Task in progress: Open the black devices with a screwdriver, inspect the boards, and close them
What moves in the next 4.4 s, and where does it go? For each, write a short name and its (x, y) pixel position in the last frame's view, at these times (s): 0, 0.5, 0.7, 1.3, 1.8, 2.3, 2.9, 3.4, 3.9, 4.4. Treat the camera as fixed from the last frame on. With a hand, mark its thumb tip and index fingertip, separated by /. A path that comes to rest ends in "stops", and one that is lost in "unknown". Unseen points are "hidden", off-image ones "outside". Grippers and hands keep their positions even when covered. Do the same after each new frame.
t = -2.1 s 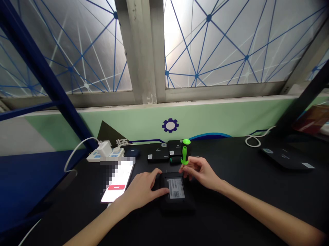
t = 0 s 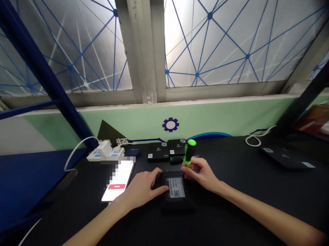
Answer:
lime green and black screwdriver: (189, 154) (188, 154) (185, 153) (186, 154) (188, 151) (207, 163) (202, 175) (211, 164) (213, 162) (214, 158)
black device cover with white label: (177, 189) (176, 189) (176, 189) (176, 189) (176, 189) (176, 189) (177, 189) (178, 201) (179, 206) (175, 186)
black device body with green circuit board: (177, 194) (177, 194) (177, 194) (177, 194) (177, 194) (177, 193) (177, 194) (178, 205) (179, 210) (176, 191)
left hand: (169, 187)/(163, 176) (168, 187)/(163, 176) (168, 187)/(163, 176) (168, 187)/(163, 176) (169, 187)/(163, 176) (169, 187)/(163, 175) (168, 186)/(169, 171) (169, 187)/(152, 193) (170, 216)/(169, 185) (169, 191)/(165, 173)
right hand: (182, 170)/(184, 172) (182, 169)/(185, 169) (183, 166)/(182, 169) (182, 169)/(185, 170) (185, 164)/(182, 167) (189, 161)/(186, 168) (184, 166)/(185, 180) (195, 153)/(194, 168) (198, 151)/(198, 169) (199, 149)/(203, 169)

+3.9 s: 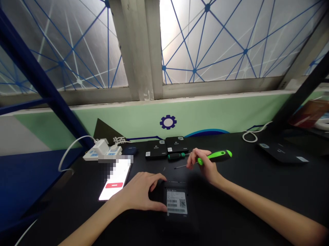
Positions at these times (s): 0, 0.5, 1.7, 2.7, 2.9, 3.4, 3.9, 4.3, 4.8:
lime green and black screwdriver: (210, 159) (211, 154) (184, 151) stops
black device cover with white label: (177, 203) (173, 183) stops
black device body with green circuit board: (177, 207) (173, 188) stops
left hand: (168, 213)/(166, 182) (166, 188)/(163, 171) (167, 188)/(158, 174) stops
right hand: (195, 149)/(195, 166) (196, 146)/(200, 166) (178, 170)/(183, 168) (179, 169)/(185, 168) (179, 169)/(185, 169) (180, 168)/(182, 170) (178, 171)/(186, 169) stops

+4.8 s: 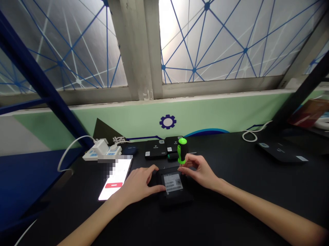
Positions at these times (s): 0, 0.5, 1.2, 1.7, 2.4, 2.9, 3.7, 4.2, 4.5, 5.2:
lime green and black screwdriver: (182, 153) (182, 153) (182, 152) (183, 152) (183, 151) (183, 150) (182, 150) (184, 151) (183, 152) (204, 167)
left hand: (166, 187)/(158, 173) (166, 188)/(158, 174) (166, 187)/(158, 174) (166, 187)/(160, 171) (166, 187)/(160, 172) (166, 186)/(160, 172) (166, 187)/(160, 173) (166, 187)/(160, 172) (165, 186)/(160, 173) (165, 186)/(160, 162)
right hand: (178, 171)/(184, 169) (178, 171)/(182, 171) (180, 167)/(181, 172) (177, 172)/(184, 171) (177, 171)/(183, 170) (180, 168)/(180, 171) (181, 167)/(178, 169) (180, 169)/(183, 168) (182, 166)/(178, 168) (186, 160)/(184, 170)

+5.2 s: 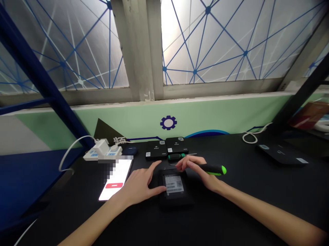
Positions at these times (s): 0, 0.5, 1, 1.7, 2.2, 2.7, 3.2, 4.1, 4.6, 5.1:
lime green and black screwdriver: (205, 168) (205, 172) (215, 155) (195, 174) (191, 182) stops
dark green and black screwdriver: (179, 156) (179, 156) (179, 156) (179, 156) (179, 156) (178, 157) (192, 141) (182, 152) (182, 152) (176, 154)
black device cover with white label: (174, 185) (175, 185) (173, 187) (173, 197) (173, 188) stops
black device body with green circuit board: (175, 190) (175, 190) (174, 192) (173, 201) (173, 192) stops
left hand: (165, 187)/(161, 162) (167, 185)/(166, 167) (167, 189)/(156, 184) (166, 186)/(158, 184) (165, 177)/(159, 175) (169, 198)/(162, 174) (167, 198)/(164, 173) (166, 218)/(168, 172) stops
right hand: (187, 161)/(185, 171) (184, 164)/(183, 177) (198, 145)/(196, 158) (185, 168)/(196, 175) (186, 156)/(193, 167) (189, 156)/(187, 156) (190, 147)/(192, 149) (181, 158)/(188, 161) (180, 159)/(187, 160) (177, 162)/(181, 165)

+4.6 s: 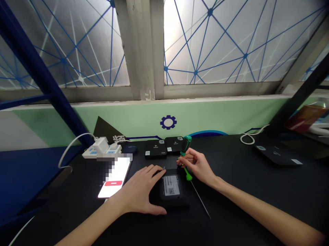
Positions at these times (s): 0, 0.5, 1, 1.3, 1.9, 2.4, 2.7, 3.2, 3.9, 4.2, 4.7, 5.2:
dark green and black screwdriver: (185, 149) (180, 150) (184, 149) (181, 156) (185, 146) (183, 147) (185, 146) (183, 147) (182, 149) (186, 144) (187, 157) (191, 163)
left hand: (165, 216)/(168, 170) (167, 216)/(168, 171) (164, 220)/(168, 172) (164, 219)/(168, 173) (164, 218)/(171, 171) (164, 219)/(170, 168) (165, 216)/(170, 168) (164, 217)/(170, 169) (166, 222)/(167, 170) (168, 219)/(166, 170) (169, 205)/(166, 167) (155, 174)/(150, 182)
right hand: (180, 158)/(186, 160) (177, 161)/(180, 164) (179, 158)/(185, 163) (178, 164)/(180, 167) (181, 157)/(184, 161) (181, 157)/(184, 162) (182, 157)/(184, 162) (181, 160)/(185, 163) (180, 162)/(184, 165) (186, 151)/(192, 159) (197, 162)/(203, 168) (200, 169)/(205, 175)

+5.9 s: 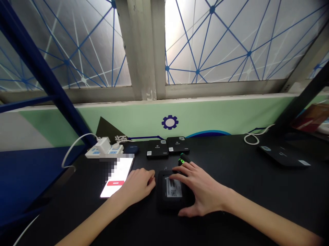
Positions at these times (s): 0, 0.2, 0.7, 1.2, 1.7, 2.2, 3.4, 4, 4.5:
black device cover with white label: (174, 188) (174, 189) (174, 188) (175, 191) (177, 178) (173, 155) (169, 150) stops
left hand: (153, 177)/(148, 185) (153, 177)/(148, 184) (153, 178)/(149, 184) (154, 178)/(149, 184) (155, 176)/(149, 186) (162, 185)/(153, 200) (161, 179)/(153, 194) stops
right hand: (182, 219)/(169, 178) (181, 217)/(169, 180) (184, 213)/(173, 183) (186, 223)/(170, 181) (187, 202)/(176, 171) (175, 166)/(176, 152) (184, 186)/(175, 186) (189, 193)/(169, 188) (183, 182)/(171, 180)

